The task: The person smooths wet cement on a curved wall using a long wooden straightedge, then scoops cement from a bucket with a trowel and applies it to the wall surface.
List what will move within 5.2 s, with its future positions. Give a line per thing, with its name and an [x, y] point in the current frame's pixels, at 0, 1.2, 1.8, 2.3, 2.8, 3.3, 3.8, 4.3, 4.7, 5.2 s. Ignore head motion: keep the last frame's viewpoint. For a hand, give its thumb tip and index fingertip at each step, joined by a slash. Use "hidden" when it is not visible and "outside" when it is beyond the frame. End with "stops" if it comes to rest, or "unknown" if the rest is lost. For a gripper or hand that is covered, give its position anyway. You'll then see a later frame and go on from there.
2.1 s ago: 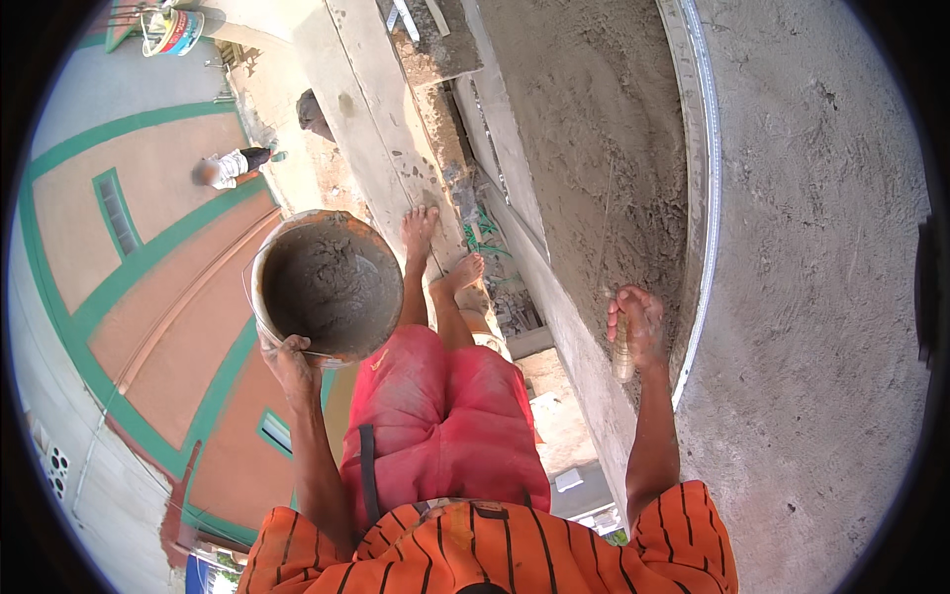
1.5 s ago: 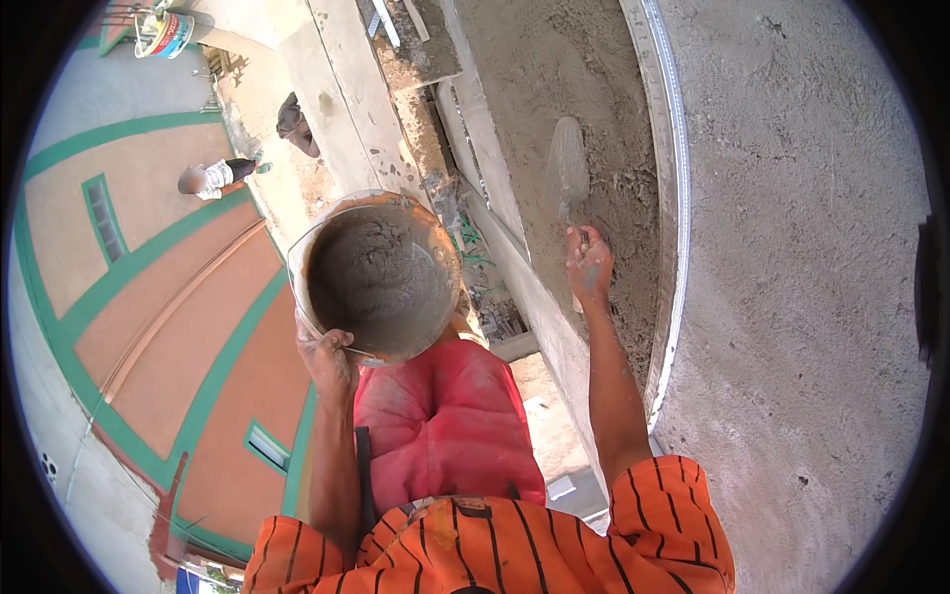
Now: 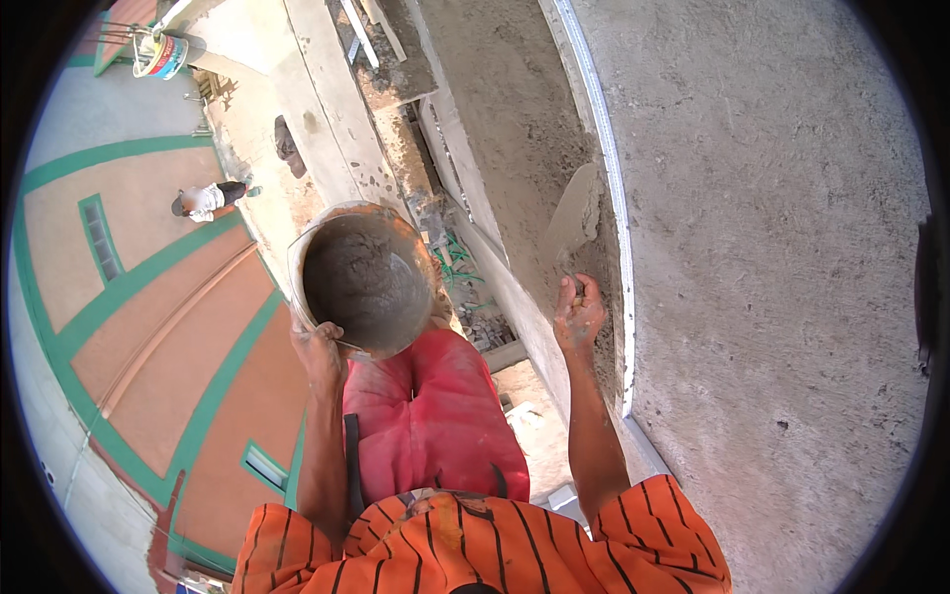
cement-stained bucket: [364, 281] [346, 233] [324, 186] [321, 213] [317, 216] [330, 227] [326, 221] [334, 231] [359, 216] [356, 211]
wooden-handled trowel: [572, 235] [400, 243] [370, 178] [406, 110] [454, 111] [469, 127] [454, 123] [468, 120] [516, 165] [421, 168]
left hand: [333, 333]/[315, 291] [347, 282]/[326, 220] [313, 231]/[287, 205] [302, 249]/[282, 233] [296, 253]/[278, 241] [311, 264]/[296, 248] [308, 252]/[289, 244] [313, 270]/[298, 252] [339, 255]/[323, 231] [340, 247]/[323, 222]
right hand: [563, 278]/[574, 277] [430, 255]/[440, 252] [396, 197]/[408, 197] [419, 123]/[420, 133] [453, 125]/[460, 127] [464, 154]/[477, 152] [452, 140]/[456, 146] [470, 143]/[480, 145] [509, 195]/[520, 201] [435, 207]/[446, 198]

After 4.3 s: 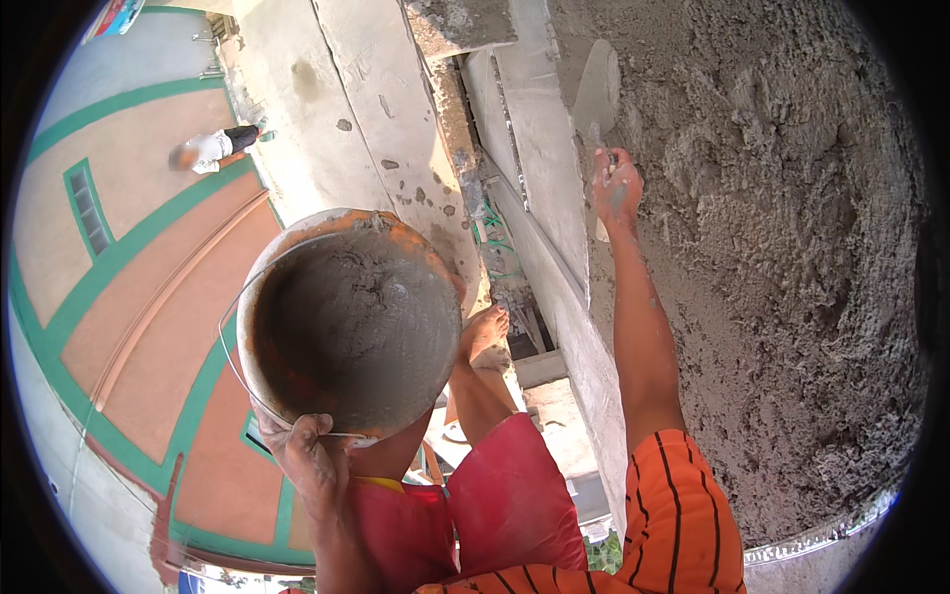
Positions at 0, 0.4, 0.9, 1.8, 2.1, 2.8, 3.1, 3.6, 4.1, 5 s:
cement-stained bucket: [350, 327] [401, 314] [395, 302] [402, 305] [378, 247] [325, 160] [323, 180] [312, 184] [312, 188] [319, 193]
wooden-handled trowel: [597, 110] [692, 239] [580, 276] [481, 282] [444, 248] [417, 65] [481, 15] [598, 43] [554, 17] [606, 47]
left hand: [321, 426]/[286, 371] [367, 401]/[330, 339] [367, 383]/[327, 319] [429, 415]/[379, 287] [344, 372]/[301, 259] [290, 241]/[262, 186] [272, 267]/[247, 216] [265, 273]/[240, 216] [256, 271]/[232, 227] [269, 270]/[243, 218]
right hand: [598, 152]/[608, 156] [674, 294]/[677, 296] [601, 390]/[625, 366] [535, 321]/[541, 309] [497, 296]/[510, 285] [479, 136]/[501, 141] [510, 66]/[534, 80] [590, 77]/[585, 95] [550, 48]/[564, 51] [587, 77]/[582, 93]

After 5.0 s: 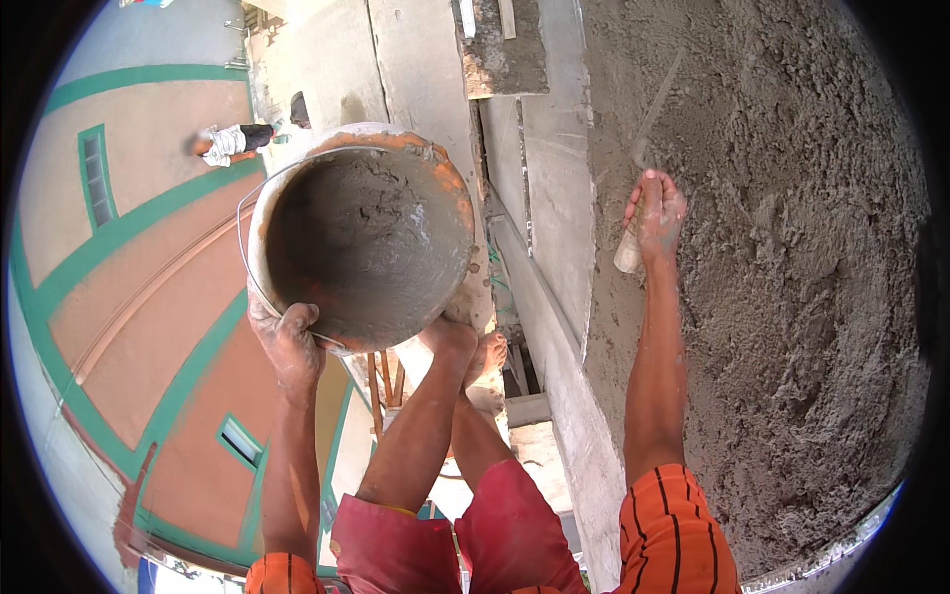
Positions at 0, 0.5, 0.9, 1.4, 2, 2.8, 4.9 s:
cement-stained bucket: [362, 241] [360, 235] [374, 238] [376, 235] [526, 576] [167, 472] outside
wooden-handled trowel: [649, 131] [609, 121] [667, 192] [685, 272] [495, 436] [396, 568] [489, 521]
left hand: [305, 312]/[280, 252] [305, 311]/[279, 249] [322, 288]/[293, 246] [324, 298]/[306, 237] outside/[500, 549] [173, 555]/[112, 479] outside
right hand: [627, 159]/[618, 171] [607, 154]/[617, 160] [645, 268]/[661, 263] [667, 343]/[658, 347] [538, 484]/[557, 460] [550, 591]/[537, 568] [585, 523]/[591, 511]

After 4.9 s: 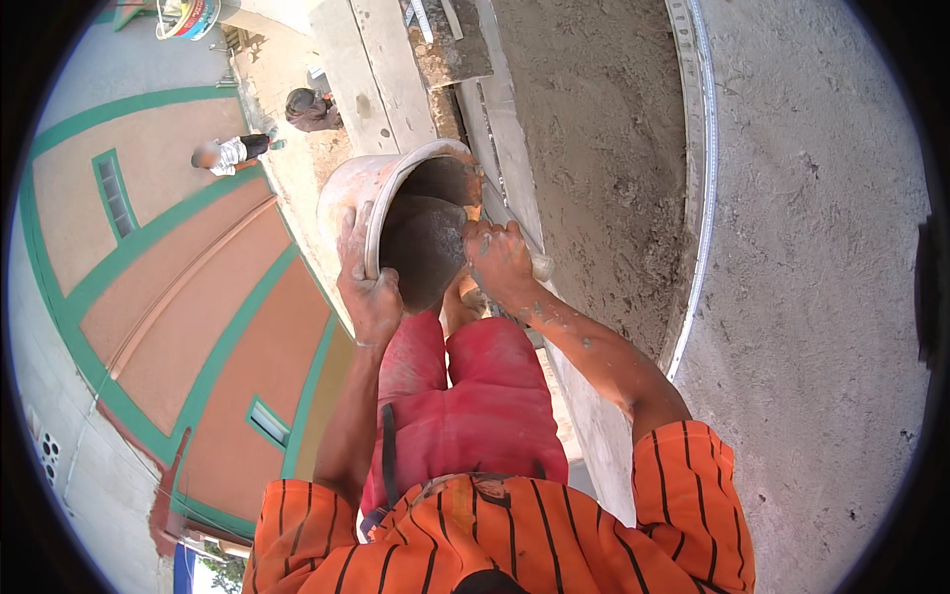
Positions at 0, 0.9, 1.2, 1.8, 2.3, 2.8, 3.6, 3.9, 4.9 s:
cement-stained bucket: [404, 220] [415, 247] [328, 273] [375, 306] [414, 310] [397, 317] [409, 274] [403, 268] [302, 246]
wooden-handled trowel: [442, 238] [443, 236] [356, 351] [562, 226] [624, 328] [440, 354] [459, 270] [501, 209] [327, 265]
left hand: [393, 268]/[368, 207] [361, 318]/[332, 260] [294, 349]/[257, 306] [330, 359]/[313, 319] [370, 358]/[355, 314] [365, 368]/[340, 316] [377, 318]/[352, 245] [389, 322]/[376, 245] [269, 334]/[229, 282]
right hand: [492, 245]/[492, 235] [480, 290]/[493, 282] [435, 373]/[434, 357] [567, 272]/[570, 270] [612, 362]/[619, 358] [516, 388]/[519, 364] [491, 280]/[496, 251] [540, 287]/[554, 269] [397, 309]/[409, 280]

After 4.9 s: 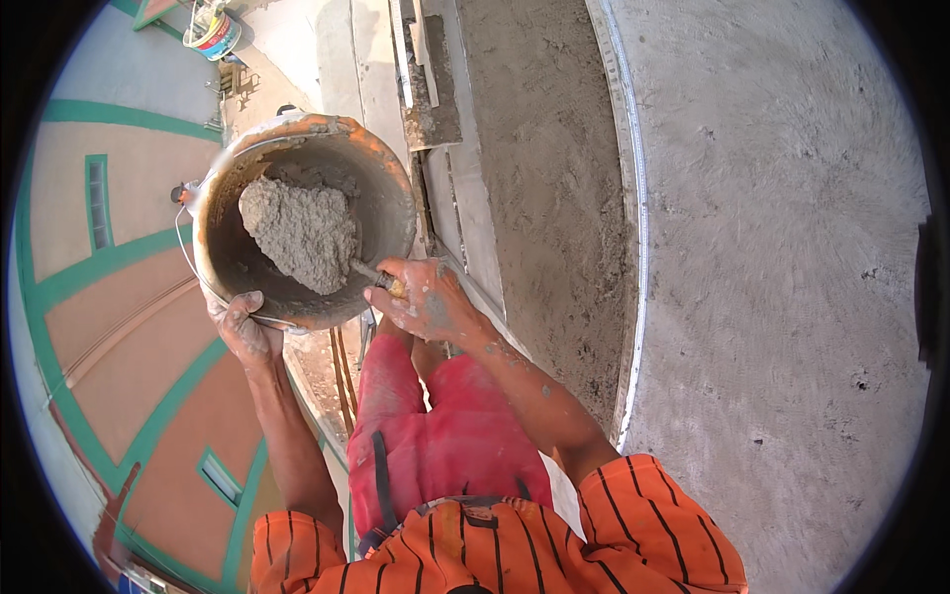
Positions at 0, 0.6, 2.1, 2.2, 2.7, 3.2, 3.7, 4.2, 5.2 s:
cement-stained bucket: [304, 221] [318, 292] [353, 299] [350, 301] [351, 295] [380, 303] [377, 288] [373, 236] [293, 174]
wooden-handled trowel: [321, 247] [560, 243] [569, 147] [611, 166] [591, 148] [567, 243] [534, 267] [408, 274] [329, 183]
left hand: [258, 295]/[229, 245] [277, 347]/[255, 299] [318, 351]/[296, 298] [315, 349]/[293, 298] [316, 346]/[299, 294] [341, 348]/[330, 302] [339, 336]/[329, 287] [356, 289]/[343, 218] [249, 248]/[223, 205]
right hand: [379, 290]/[390, 271] [558, 283]/[551, 285] [585, 196]/[582, 213] [610, 192]/[604, 213] [581, 191]/[592, 198] [575, 307]/[589, 298] [562, 318]/[556, 321] [461, 287]/[466, 270] [372, 236]/[383, 219]

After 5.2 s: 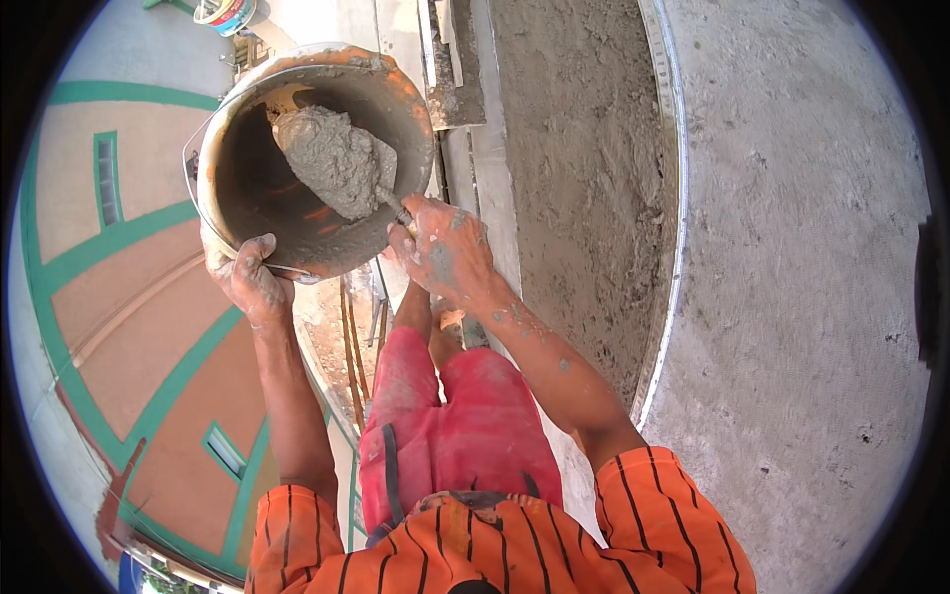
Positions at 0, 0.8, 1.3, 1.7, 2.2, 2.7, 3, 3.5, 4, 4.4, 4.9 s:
cement-stained bucket: [315, 163] [313, 277] [351, 285] [371, 289] [364, 296] [383, 294] [399, 300] [380, 292] [384, 221] [378, 194] [374, 137]
wooden-handled trowel: [353, 174] [562, 147] [643, 228] [560, 292] [596, 254] [627, 253] [633, 272] [575, 216] [399, 214] [401, 216] [378, 177]
left hand: [265, 245]/[236, 195] [272, 341]/[250, 297] [309, 340]/[290, 292] [329, 341]/[311, 293] [322, 349]/[305, 303] [343, 343]/[326, 291] [357, 346]/[338, 289] [343, 333]/[324, 281] [336, 258]/[333, 198] [336, 232]/[330, 170] [325, 184]/[334, 108]
right hand: [400, 233]/[411, 214] [560, 168]/[568, 172] [624, 273]/[634, 277] [577, 355]/[589, 339] [599, 290]/[597, 296] [614, 295]/[620, 297] [613, 328]/[634, 322] [571, 259]/[571, 260] [448, 268]/[443, 243] [446, 258]/[439, 231] [401, 238]/[411, 211]

